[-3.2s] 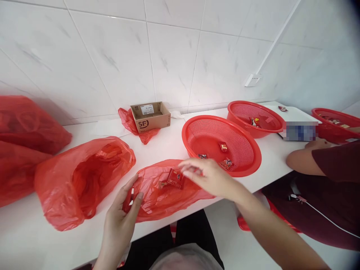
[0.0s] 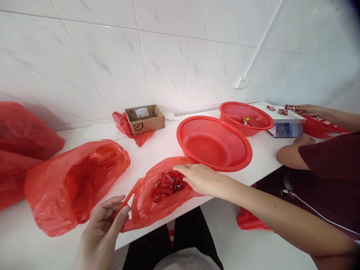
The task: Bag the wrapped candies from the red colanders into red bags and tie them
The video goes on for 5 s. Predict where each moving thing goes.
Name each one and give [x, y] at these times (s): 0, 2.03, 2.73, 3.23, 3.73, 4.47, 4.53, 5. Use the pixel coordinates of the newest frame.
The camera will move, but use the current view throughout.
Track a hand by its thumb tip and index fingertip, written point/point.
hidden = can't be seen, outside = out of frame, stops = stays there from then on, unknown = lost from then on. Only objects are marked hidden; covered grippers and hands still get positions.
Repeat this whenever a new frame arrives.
red plastic bag: [160, 194] [149, 190] [148, 190] [147, 174] [162, 193] [166, 180] [167, 185] [167, 186]
right hand: [188, 177]/[173, 172] [217, 107]/[208, 95] [142, 131]/[133, 121] [153, 132]/[144, 133] [163, 156]/[153, 157] [188, 134]/[195, 143] [186, 137]/[190, 147] [172, 166]/[173, 168]

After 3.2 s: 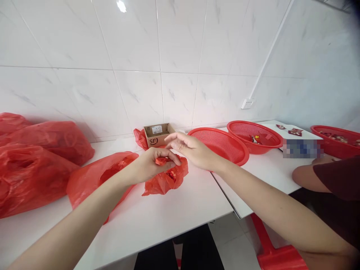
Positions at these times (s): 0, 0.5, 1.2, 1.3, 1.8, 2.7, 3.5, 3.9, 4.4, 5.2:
red plastic bag: [166, 176] [176, 195] [178, 188] [179, 192] [178, 196] [179, 199] [178, 195] [179, 194] [193, 208] [194, 202]
left hand: [174, 164]/[177, 166] [168, 163]/[178, 157] [157, 187]/[162, 191] [165, 185]/[169, 189] [172, 188]/[174, 191] [179, 185]/[181, 179] [157, 181]/[165, 179] [149, 185]/[157, 183] [181, 193]/[185, 185] [192, 193]/[188, 205]
right hand: [173, 145]/[166, 145] [178, 164]/[170, 164] [197, 148]/[204, 157] [196, 151]/[200, 160] [182, 178]/[183, 179] [184, 182]/[180, 180] [203, 170]/[200, 180] [206, 169]/[202, 176] [181, 163]/[176, 161] [202, 151]/[201, 147]

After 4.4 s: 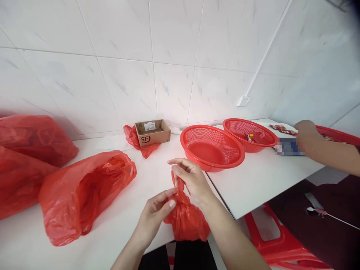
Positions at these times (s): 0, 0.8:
left hand: [173, 199]/[178, 189] [186, 198]/[181, 211]
right hand: [174, 166]/[169, 163] [198, 154]/[197, 149]

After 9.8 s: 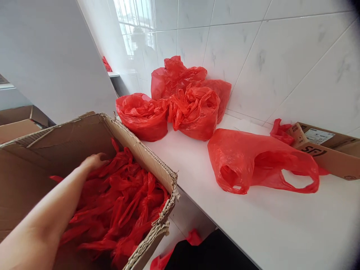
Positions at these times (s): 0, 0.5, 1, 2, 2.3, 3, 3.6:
red plastic bag stuffed with bags: [259, 161] [259, 161] [259, 161] [242, 152] [275, 154] [260, 155] [302, 146]
red plastic bag: hidden hidden hidden [350, 229] outside outside outside

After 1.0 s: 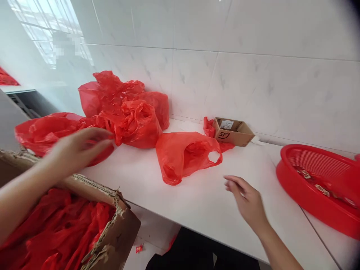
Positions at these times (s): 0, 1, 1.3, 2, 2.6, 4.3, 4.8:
red plastic bag stuffed with bags: [187, 155] [185, 150] [194, 146] [192, 149] [209, 137] stops
red plastic bag: hidden [234, 179] [248, 214] [247, 211] [247, 216] hidden hidden
left hand: [107, 140]/[104, 135] [187, 149]/[185, 143] [227, 149]/[221, 143] [195, 169]/[196, 157] [304, 186]/[289, 176] unknown
right hand: [229, 183]/[224, 179] [316, 193]/[311, 193] [313, 195]/[307, 196] [325, 217]/[320, 219] [329, 218]/[323, 221] [313, 199]/[312, 185] [310, 198]/[310, 189]

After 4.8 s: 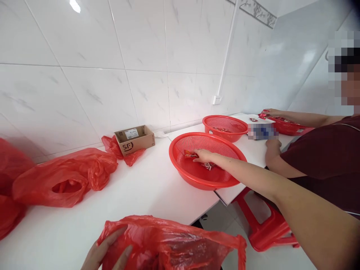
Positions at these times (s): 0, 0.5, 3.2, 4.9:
red and yellow candy packet: [190, 154] [183, 146] [158, 202] [158, 202]
dark red and white candy packet: [208, 166] [208, 166] [182, 151] [139, 220]
right hand: [193, 161]/[192, 154] [188, 142]/[181, 144] [180, 144]/[181, 143] [211, 163]/[207, 152]

